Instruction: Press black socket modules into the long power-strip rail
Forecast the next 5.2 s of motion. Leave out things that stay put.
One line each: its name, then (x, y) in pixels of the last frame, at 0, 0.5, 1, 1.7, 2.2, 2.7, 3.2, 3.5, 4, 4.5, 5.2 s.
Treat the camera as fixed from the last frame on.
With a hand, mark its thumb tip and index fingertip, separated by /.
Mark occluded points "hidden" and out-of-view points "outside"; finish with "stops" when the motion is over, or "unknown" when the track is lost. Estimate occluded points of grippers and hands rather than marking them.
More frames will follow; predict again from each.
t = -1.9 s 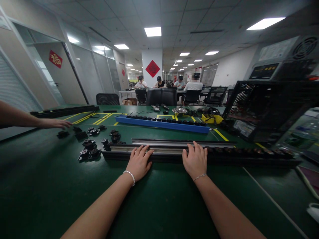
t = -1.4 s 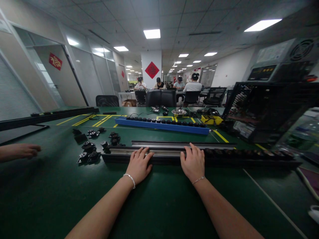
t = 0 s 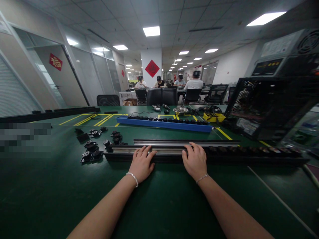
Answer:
black socket module: hidden hidden hidden (185, 150) (180, 150) (173, 150) (170, 150) (168, 150) (163, 150) (162, 149) (155, 149)
left hand: (152, 163)/(156, 152) (152, 163)/(156, 152) (152, 163)/(156, 152) (152, 163)/(156, 151) (152, 163)/(156, 151) (152, 163)/(159, 152) (156, 167)/(163, 155) (156, 167)/(164, 155) (162, 169)/(169, 153) (163, 165)/(167, 151) (158, 162)/(160, 150)
right hand: (185, 151)/(185, 147) (184, 151)/(184, 146) (183, 151)/(183, 147) (182, 152)/(187, 145) (180, 154)/(183, 147) (177, 156)/(176, 149) (176, 159)/(173, 149) (176, 159)/(172, 149) (174, 162)/(168, 149) (174, 163)/(166, 148) (174, 162)/(169, 149)

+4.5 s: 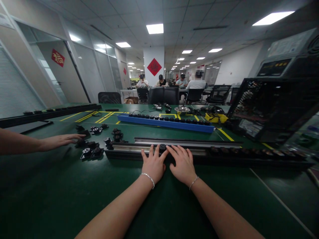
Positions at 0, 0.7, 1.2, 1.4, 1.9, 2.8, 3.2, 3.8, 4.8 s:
black socket module: (162, 148) (156, 148) (150, 147) (150, 147) (141, 147) (131, 146) (125, 146) (120, 145) (113, 144)
left hand: (164, 164)/(168, 150) (159, 161)/(161, 149) (153, 160)/(155, 149) (152, 160)/(155, 147) (147, 158)/(147, 146) (139, 155)/(136, 145) (134, 155)/(130, 145) (130, 154)/(126, 144) (114, 152)/(118, 145)

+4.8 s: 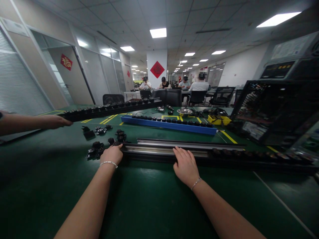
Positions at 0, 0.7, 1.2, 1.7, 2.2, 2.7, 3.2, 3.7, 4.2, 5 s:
black socket module: (117, 144) (114, 143) (111, 143) (104, 146) (102, 147) (105, 151) stops
left hand: (118, 152)/(122, 146) (120, 145)/(119, 151) (115, 144)/(114, 149) (110, 145)/(109, 148) (108, 144)/(106, 148) (157, 157)/(156, 148) stops
right hand: (178, 162)/(173, 149) (177, 162)/(173, 149) (177, 161)/(173, 149) (178, 162)/(173, 149) (178, 162)/(173, 150) (180, 155)/(180, 147) (202, 152)/(206, 145) (199, 151)/(202, 146) (196, 151)/(197, 146) (193, 151)/(193, 147)

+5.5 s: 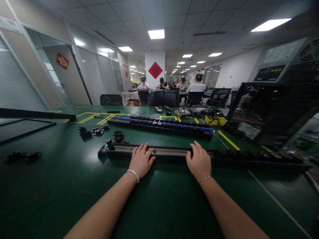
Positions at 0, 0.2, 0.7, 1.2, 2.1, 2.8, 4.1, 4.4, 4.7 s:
black socket module: hidden (194, 151) (190, 151) (183, 151) (175, 150) (172, 151) (163, 150) stops
right hand: (190, 152)/(191, 145) (191, 151)/(196, 147) (187, 152)/(191, 148) (184, 155)/(184, 151) (182, 159)/(176, 149) (180, 161)/(174, 148) (174, 165)/(167, 148) stops

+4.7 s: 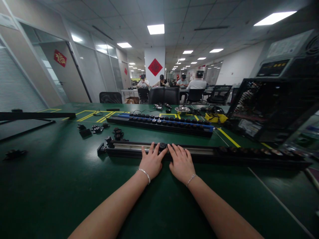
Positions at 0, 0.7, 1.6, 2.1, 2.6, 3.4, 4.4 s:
black socket module: (162, 147) (157, 147) (147, 146) (139, 145) (131, 144) hidden (112, 143)
left hand: (160, 162)/(167, 149) (157, 161)/(162, 148) (148, 159)/(151, 146) (141, 157)/(144, 145) (134, 157)/(135, 144) unknown

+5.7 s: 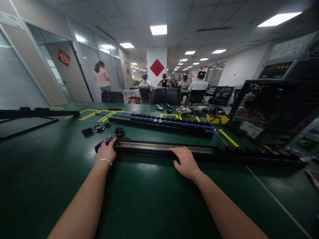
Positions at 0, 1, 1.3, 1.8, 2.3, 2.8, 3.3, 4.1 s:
black socket module: (98, 146) (97, 146) (95, 146) (83, 146) hidden hidden hidden hidden
black socket module: (109, 140) (109, 139) (102, 141) (97, 148) stops
left hand: (112, 149)/(115, 139) (109, 147)/(115, 138) (107, 148)/(107, 140) (104, 152)/(103, 146) (148, 147)/(149, 139) (155, 153)/(157, 146) stops
right hand: (176, 160)/(169, 150) (176, 160)/(170, 149) (175, 161)/(170, 150) (176, 161)/(170, 150) (176, 161)/(169, 150) (204, 148)/(211, 140) (208, 150)/(212, 144) (204, 148)/(206, 143)

